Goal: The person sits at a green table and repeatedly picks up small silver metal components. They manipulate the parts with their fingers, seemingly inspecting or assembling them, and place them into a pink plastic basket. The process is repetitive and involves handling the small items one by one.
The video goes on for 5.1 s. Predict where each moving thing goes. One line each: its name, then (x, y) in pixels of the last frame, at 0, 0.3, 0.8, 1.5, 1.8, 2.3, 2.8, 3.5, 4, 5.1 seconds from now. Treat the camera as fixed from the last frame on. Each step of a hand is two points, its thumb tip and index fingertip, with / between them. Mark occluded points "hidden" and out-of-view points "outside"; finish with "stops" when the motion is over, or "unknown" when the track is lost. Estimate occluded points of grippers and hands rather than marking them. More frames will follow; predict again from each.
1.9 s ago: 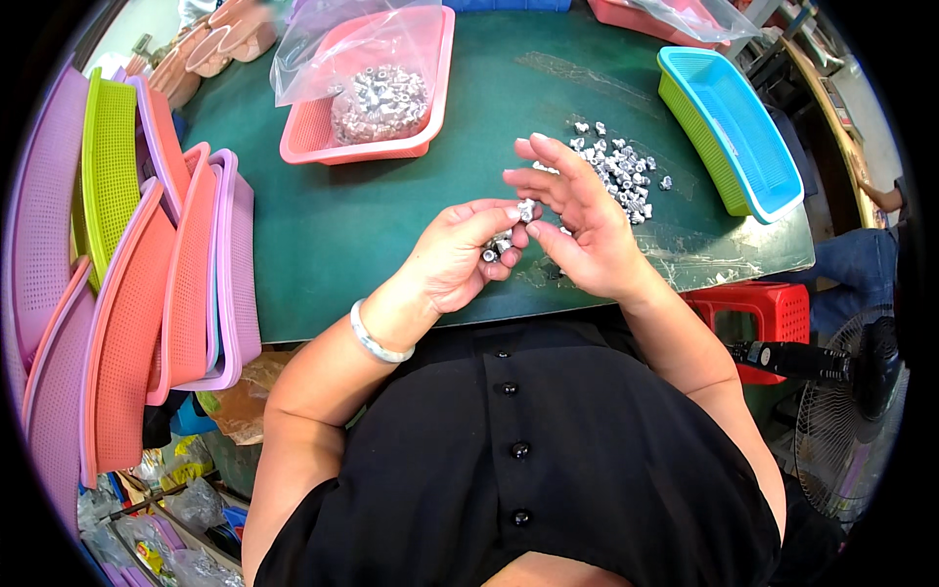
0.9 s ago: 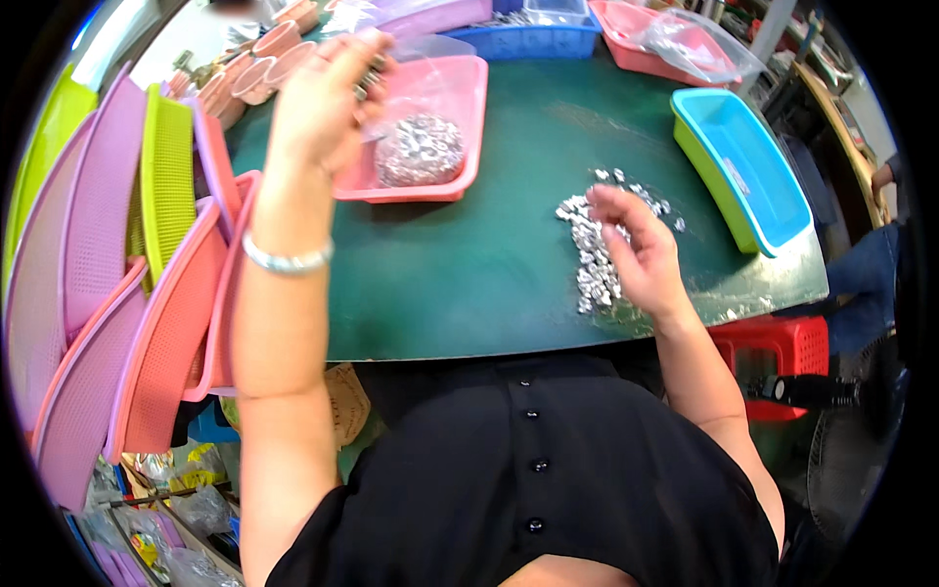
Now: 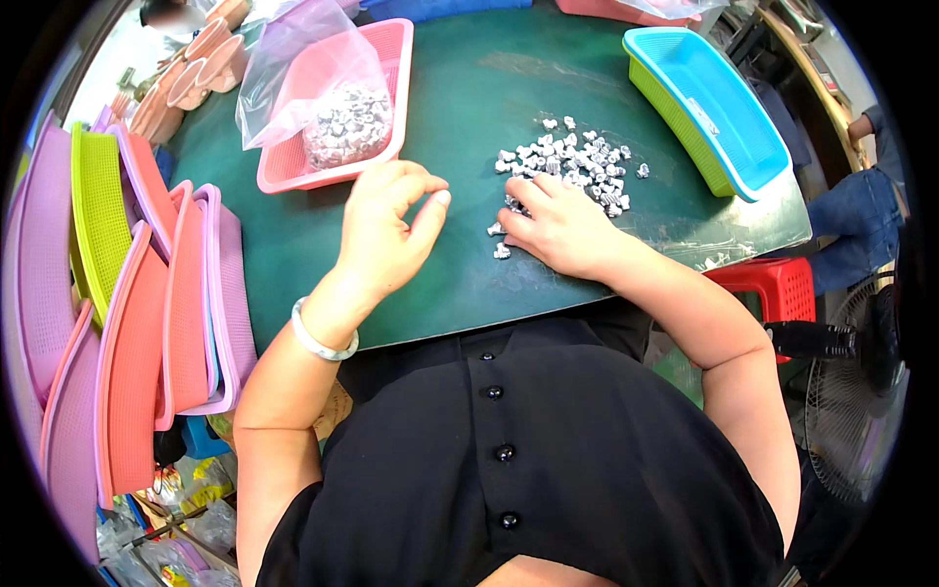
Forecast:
small silver metal part: (494, 229) (494, 229) (465, 223) (428, 208) (415, 205) (427, 200) (423, 195) hidden hidden hidden
handful of silver metal parts: hidden hidden hidden (512, 163) (509, 182) (487, 194) (481, 198) (500, 192) (504, 188) (505, 213)
left hand: (438, 197)/(439, 189) (444, 227)/(440, 212) (473, 229)/(463, 212) (452, 216)/(438, 177) (442, 212)/(443, 185) (449, 215)/(439, 166) (438, 205)/(443, 172) (457, 205)/(468, 217) (459, 210)/(467, 212) (486, 213)/(485, 202)
right hand: (519, 238)/(515, 220) (496, 216)/(491, 201) (505, 216)/(493, 206) (504, 154)/(491, 139) (494, 159)/(477, 156) (488, 200)/(464, 179) (482, 194)/(472, 187) (480, 197)/(467, 182) (482, 206)/(470, 189) (494, 223)/(456, 171)

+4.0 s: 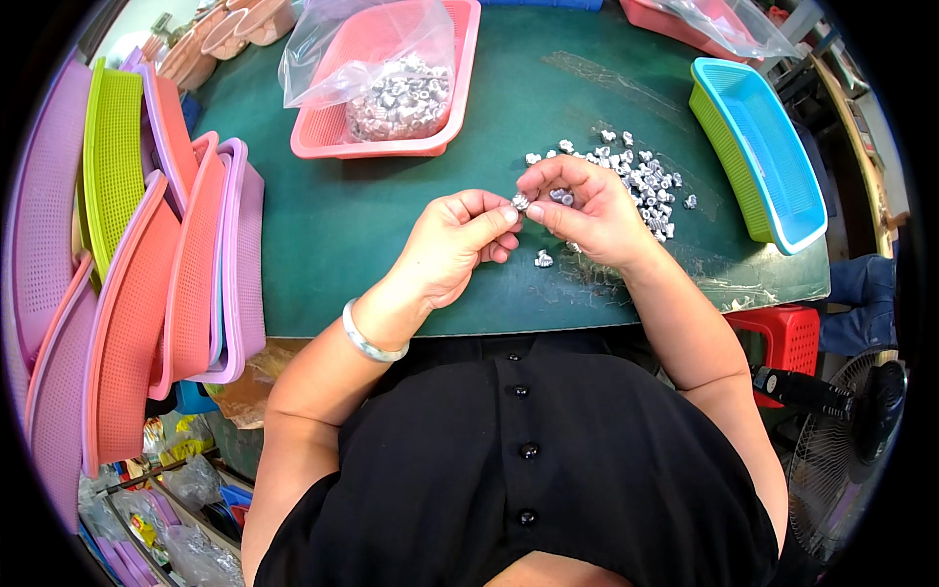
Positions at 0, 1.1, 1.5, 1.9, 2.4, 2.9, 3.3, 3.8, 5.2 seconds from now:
handful of silver metal parts: (560, 197) (556, 222) (560, 218) (566, 206) (565, 208) (553, 197) (552, 200) hidden hidden
handful of silver metal parts: hidden (495, 220) (490, 210) (485, 199) (484, 211) (483, 221) (487, 229) (498, 230) (496, 230)
left hand: (509, 210)/(516, 213) (536, 218)/(537, 206) (520, 197)/(532, 196) (514, 196)/(530, 182) (509, 190)/(513, 175) (494, 189)/(505, 173) (508, 192)/(513, 199) (515, 186)/(523, 210) (500, 170)/(525, 208)
right hand: (535, 211)/(525, 191) (542, 230)/(513, 169) (534, 221)/(520, 162) (533, 208)/(528, 159) (532, 211)/(527, 163) (541, 215)/(523, 166) (550, 210)/(523, 146) (540, 213)/(519, 145) (543, 192)/(518, 165)

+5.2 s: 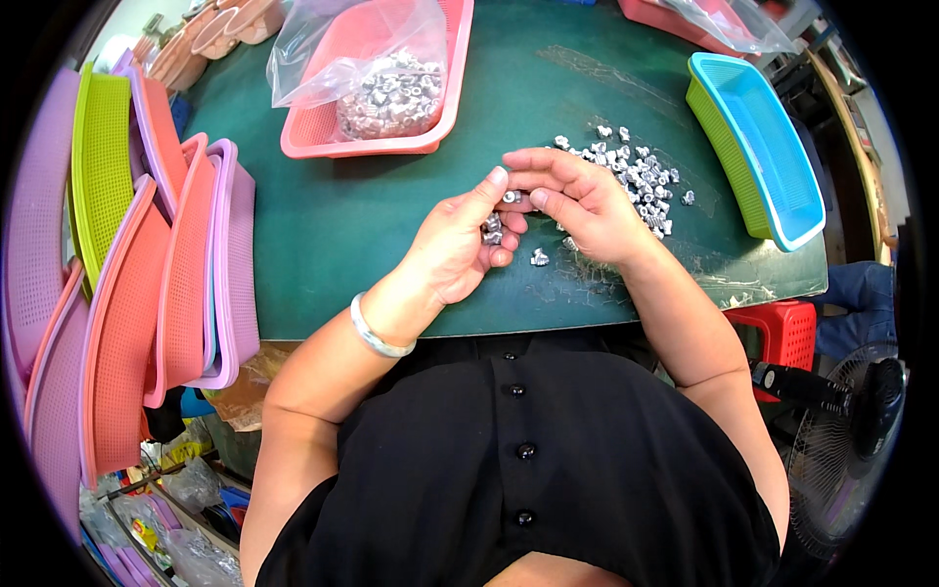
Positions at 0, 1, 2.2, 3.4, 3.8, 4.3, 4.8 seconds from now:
handful of silver metal parts: (491, 229) (531, 210) (498, 230) (497, 238) (497, 237) (499, 233) (493, 225)
small silver metal part: hidden (574, 199) (530, 178) (531, 186) (529, 185) (532, 183) (535, 176)
left hand: (495, 167)/(521, 206) (575, 208)/(570, 205) (515, 172)/(522, 198) (518, 183)/(518, 205) (515, 186)/(530, 203) (520, 187)/(539, 205) (518, 181)/(533, 196)
right hand: (539, 190)/(514, 162) (574, 137)/(530, 132) (543, 184)/(529, 139) (537, 190)/(516, 150) (536, 189)/(514, 152) (543, 184)/(516, 151) (545, 178)/(523, 139)

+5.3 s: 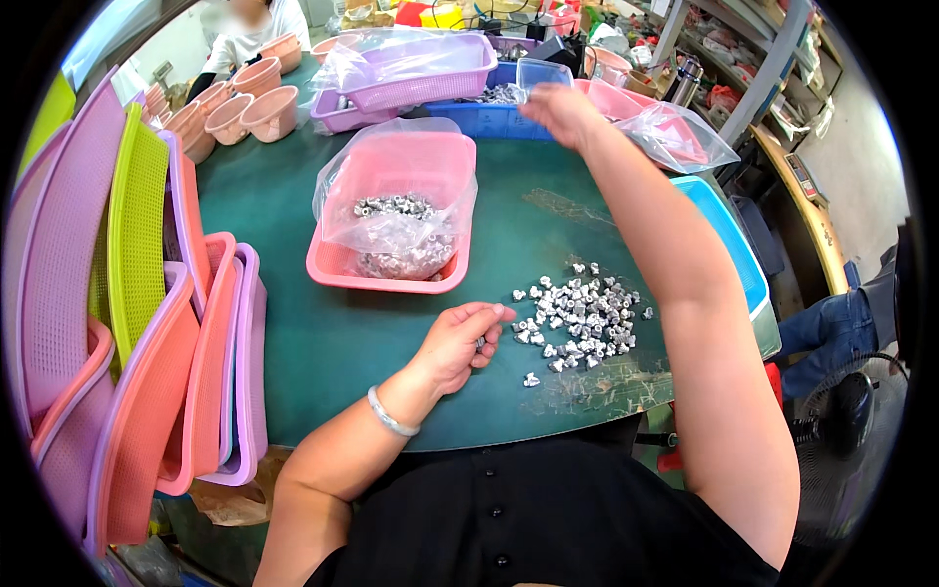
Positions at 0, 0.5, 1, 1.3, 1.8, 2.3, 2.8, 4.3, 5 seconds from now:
handful of silver metal parts: (480, 343) (476, 335) (473, 327) (470, 328) (474, 332) (472, 325) (470, 317) (478, 334) (469, 321)
handful of silver metal parts: hidden hidden (523, 336) (525, 315) (533, 310) (540, 322) (547, 335) (530, 317) (540, 315)
left hand: (499, 308)/(511, 319) (489, 300)/(498, 308) (487, 297)/(495, 303) (485, 297)/(493, 301) (487, 300)/(496, 302) (484, 300)/(493, 299) (504, 314)/(507, 305) (503, 310)/(498, 318) (502, 312)/(503, 311)
right hand: (529, 100)/(528, 98) (529, 305)/(518, 266) (526, 344)/(513, 330) (531, 323)/(518, 313) (526, 292)/(521, 287) (509, 325)/(505, 306) (517, 307)/(507, 313) (519, 325)/(504, 291) (517, 323)/(515, 290)

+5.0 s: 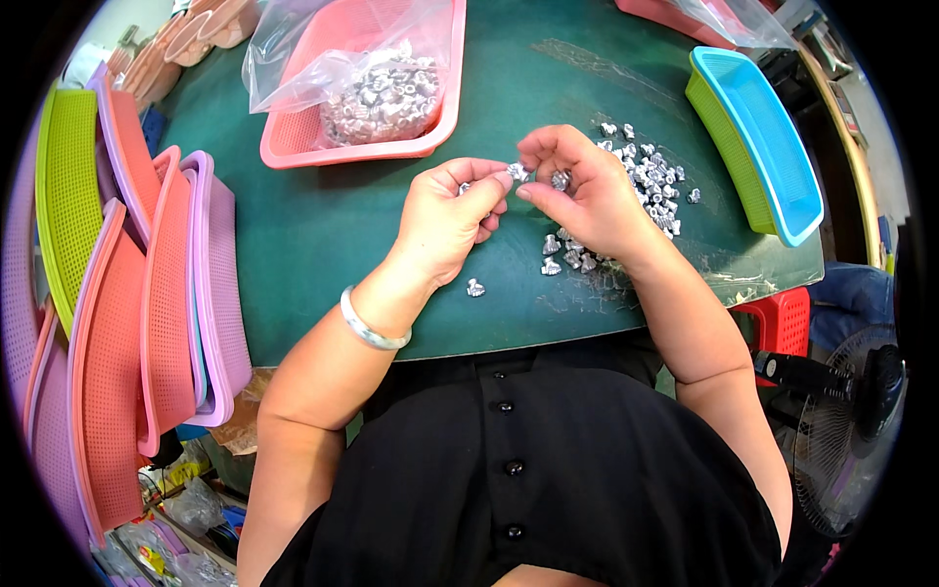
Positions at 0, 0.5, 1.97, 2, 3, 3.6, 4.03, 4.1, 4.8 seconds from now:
handful of silver metal parts: (465, 189) (466, 190) (493, 214) (487, 210) (481, 216) (483, 208) (487, 223) (490, 223) (464, 190)
handful of silver metal parts: (560, 181) (565, 177) (559, 207) (560, 207) (562, 180) (549, 186) hidden hidden hidden
left hand: (508, 176)/(510, 176) (508, 179)/(515, 175) (551, 215)/(555, 190) (542, 206)/(549, 187) (499, 170)/(514, 174) (494, 168)/(505, 170) (512, 183)/(513, 197) (513, 183)/(514, 197) (509, 176)/(511, 170)
right hand: (530, 191)/(524, 148) (529, 181)/(527, 159) (536, 143)/(514, 161) (537, 143)/(516, 160) (525, 187)/(512, 159) (551, 202)/(512, 139) (534, 196)/(524, 111) (531, 197)/(525, 111) (530, 181)/(524, 138)

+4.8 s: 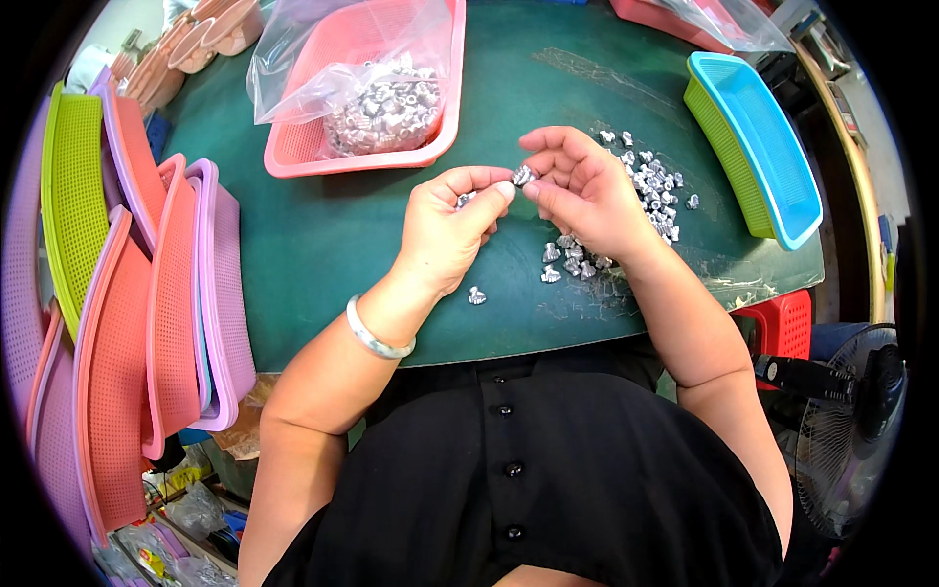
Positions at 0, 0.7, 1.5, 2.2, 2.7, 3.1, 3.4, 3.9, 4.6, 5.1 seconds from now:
handful of silver metal parts: (465, 200) (466, 200) (469, 202) (474, 210) (476, 217) (485, 227) (481, 225) (462, 196) (478, 221) (482, 219)
small silver metal part: (477, 296) (477, 296) (477, 296) (477, 296) (477, 296) (477, 296) (477, 296) (477, 296) (517, 201) (507, 195)
left hand: (510, 186)/(512, 179) (511, 187)/(512, 180) (514, 191)/(520, 183) (473, 171)/(486, 174) (493, 170)/(491, 183) (505, 183)/(509, 198) (504, 179)/(505, 199) (457, 149)/(470, 170) (497, 176)/(503, 188) (500, 177)/(498, 197)
right hand: (530, 190)/(524, 148) (530, 192)/(523, 150) (525, 201)/(518, 159) (544, 171)/(519, 153) (538, 204)/(520, 121) (526, 213)/(509, 131) (525, 204)/(512, 135) (513, 259)/(512, 235) (525, 213)/(515, 187) (547, 221)/(538, 177)

